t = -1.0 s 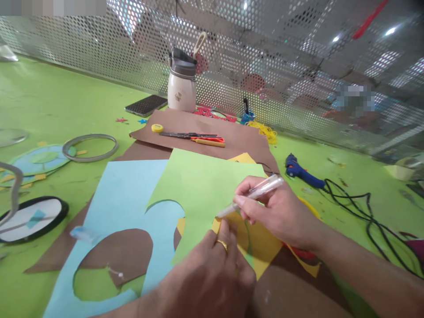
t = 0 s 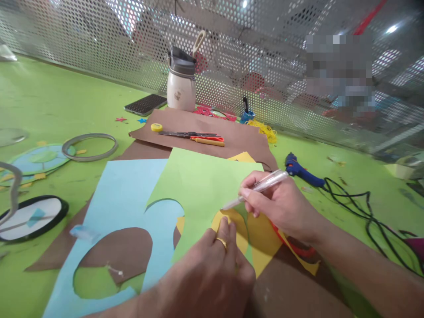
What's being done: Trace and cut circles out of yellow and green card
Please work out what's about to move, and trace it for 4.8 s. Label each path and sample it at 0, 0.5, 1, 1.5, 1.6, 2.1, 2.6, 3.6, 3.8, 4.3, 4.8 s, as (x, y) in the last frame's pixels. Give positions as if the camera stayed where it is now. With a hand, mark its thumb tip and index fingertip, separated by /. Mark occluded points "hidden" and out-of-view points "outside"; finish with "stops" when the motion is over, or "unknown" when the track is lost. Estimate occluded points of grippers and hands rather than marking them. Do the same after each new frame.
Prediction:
white pen: (255, 191) (258, 190) (255, 194) (257, 192) (257, 192) (261, 191) (268, 199) (244, 212) (243, 213) (241, 210) (242, 203)
left hand: (239, 276)/(236, 258) (239, 274)/(236, 257) (239, 274)/(237, 256) (240, 274)/(236, 256) (241, 274)/(237, 256) (239, 275)/(237, 256) (248, 285)/(240, 263) (259, 281)/(249, 257) (260, 278)/(256, 255) (261, 281)/(256, 258) (262, 284)/(251, 259)
right hand: (240, 192)/(244, 201) (241, 190)/(244, 199) (239, 194)/(242, 202) (242, 192)/(245, 200) (241, 193)/(244, 201) (244, 191)/(247, 200) (249, 197)/(253, 206) (229, 213)/(233, 224) (229, 217)/(233, 226) (228, 214)/(231, 223) (229, 206)/(233, 213)

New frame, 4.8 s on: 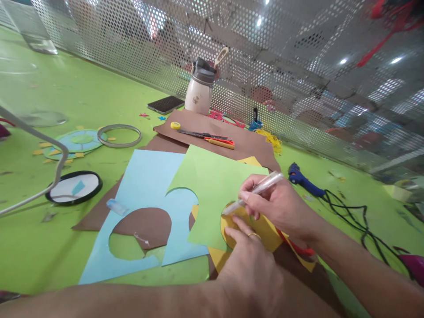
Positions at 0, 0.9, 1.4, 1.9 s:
white pen: (253, 194) (252, 201) (251, 205) (255, 197)
left hand: (262, 275)/(253, 252) (258, 282)/(252, 265) unknown
right hand: (241, 196)/(244, 202) (240, 204)/(243, 210) (236, 208)/(244, 217) (239, 204)/(248, 213)

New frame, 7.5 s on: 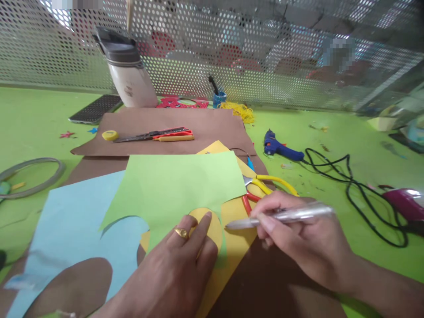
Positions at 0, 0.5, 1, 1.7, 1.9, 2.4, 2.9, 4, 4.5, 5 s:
white pen: (280, 217) (277, 203) (244, 190) (250, 192) (247, 196) (256, 198) (242, 195) (257, 200) (257, 198) (261, 205)
yellow card circle: hidden (201, 243) (198, 249) (198, 257) (198, 257) (152, 204) (153, 217) (147, 234) (144, 228) (80, 170)
right hand: (256, 218)/(256, 232) (259, 202)/(248, 186) (230, 195)/(222, 185) (237, 195)/(229, 188) (234, 199)/(226, 191) (242, 196)/(231, 177) (227, 206)/(219, 189) (241, 206)/(228, 182) (243, 199)/(232, 184) (241, 204)/(231, 189)

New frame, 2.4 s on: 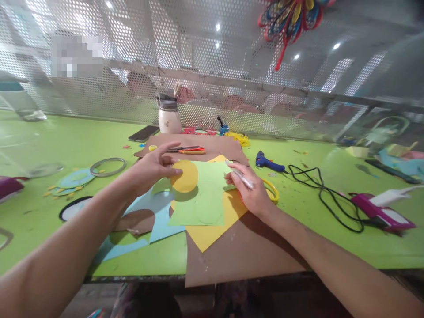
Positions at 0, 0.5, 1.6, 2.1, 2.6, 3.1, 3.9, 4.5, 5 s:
white pen: (241, 178) (234, 178) (241, 176) (241, 175) (243, 179) (238, 183) (236, 183) (236, 184) (228, 195)
yellow card circle: (184, 176) (184, 184) (179, 193) (179, 188) (158, 154) (162, 199) (155, 198) (151, 202) (150, 205)
left hand: (185, 172)/(182, 146) (185, 180)/(190, 161) (183, 186)/(193, 174) (183, 180)/(191, 169) (158, 149)/(159, 141) (168, 190)/(182, 186) (158, 186)/(169, 186) (153, 188)/(157, 189) unknown
right hand: (233, 174)/(228, 167) (225, 184)/(221, 175) (231, 178)/(226, 168) (233, 174)/(228, 169) (231, 176)/(227, 173) (227, 185)/(223, 179) (227, 184)/(221, 180) (227, 184)/(221, 179) (221, 196)/(212, 188)

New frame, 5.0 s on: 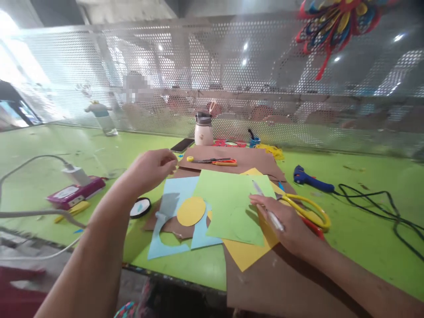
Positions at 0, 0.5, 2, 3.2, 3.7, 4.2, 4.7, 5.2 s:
white pen: (268, 208) (268, 208) (270, 203) (282, 193) (280, 194) (289, 191) (271, 207) (268, 209)
small yellow bottle cap: (190, 159) (190, 159) (196, 145) (246, 218) stops
right hand: (260, 208)/(250, 199) (259, 209)/(250, 201) (262, 205)/(252, 197) (271, 192)/(263, 186) (269, 193)/(262, 187) (276, 189)/(267, 181) (263, 209)/(251, 201) (263, 213)/(249, 205)

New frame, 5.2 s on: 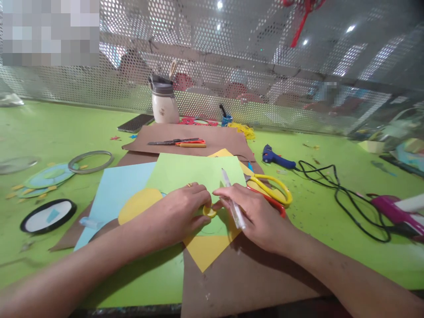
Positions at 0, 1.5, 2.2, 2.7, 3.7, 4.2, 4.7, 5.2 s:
white pen: (233, 200) (250, 173) (197, 177) (197, 177) (206, 172) (222, 173) (237, 181) (245, 207)
left hand: (207, 214)/(209, 214) (170, 225)/(210, 214) (171, 231)/(205, 217) unknown
right hand: (227, 204)/(212, 197) (237, 173)/(237, 182) (187, 185)/(197, 190) (190, 183)/(198, 189) (199, 178)/(206, 184) (213, 178)/(217, 184) (223, 185)/(228, 195) (225, 206)/(226, 214)

